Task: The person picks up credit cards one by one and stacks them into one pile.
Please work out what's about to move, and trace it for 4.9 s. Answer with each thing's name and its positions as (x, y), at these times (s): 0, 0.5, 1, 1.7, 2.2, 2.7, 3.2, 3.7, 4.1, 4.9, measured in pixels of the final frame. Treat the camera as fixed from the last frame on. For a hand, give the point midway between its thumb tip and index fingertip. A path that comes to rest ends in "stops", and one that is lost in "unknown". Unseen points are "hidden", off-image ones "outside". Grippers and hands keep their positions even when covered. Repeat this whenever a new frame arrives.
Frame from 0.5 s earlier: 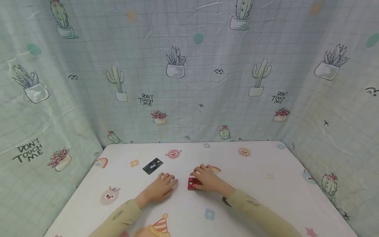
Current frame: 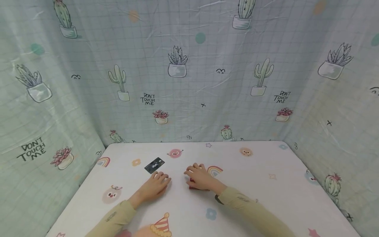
left hand: (168, 184) (157, 179) (148, 171) (148, 173) (149, 174) (149, 174) (150, 174) (153, 172) stops
right hand: (184, 179) (177, 176) (168, 170) (163, 169) stops

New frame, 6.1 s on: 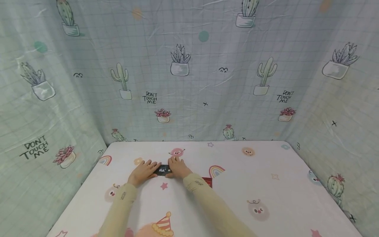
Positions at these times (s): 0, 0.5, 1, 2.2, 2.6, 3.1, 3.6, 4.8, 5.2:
black VIP credit card: (163, 170) (162, 170) (163, 171) (170, 174) (173, 177) (180, 179) (186, 181) (199, 182) (201, 183)
left hand: (158, 170) (157, 171) (159, 172) (165, 176) (169, 180) (175, 183) (180, 185) (192, 185) (195, 185)
right hand: (166, 170) (165, 171) (167, 171) (173, 175) (177, 178) (184, 180) (189, 182) (203, 183) (206, 184)

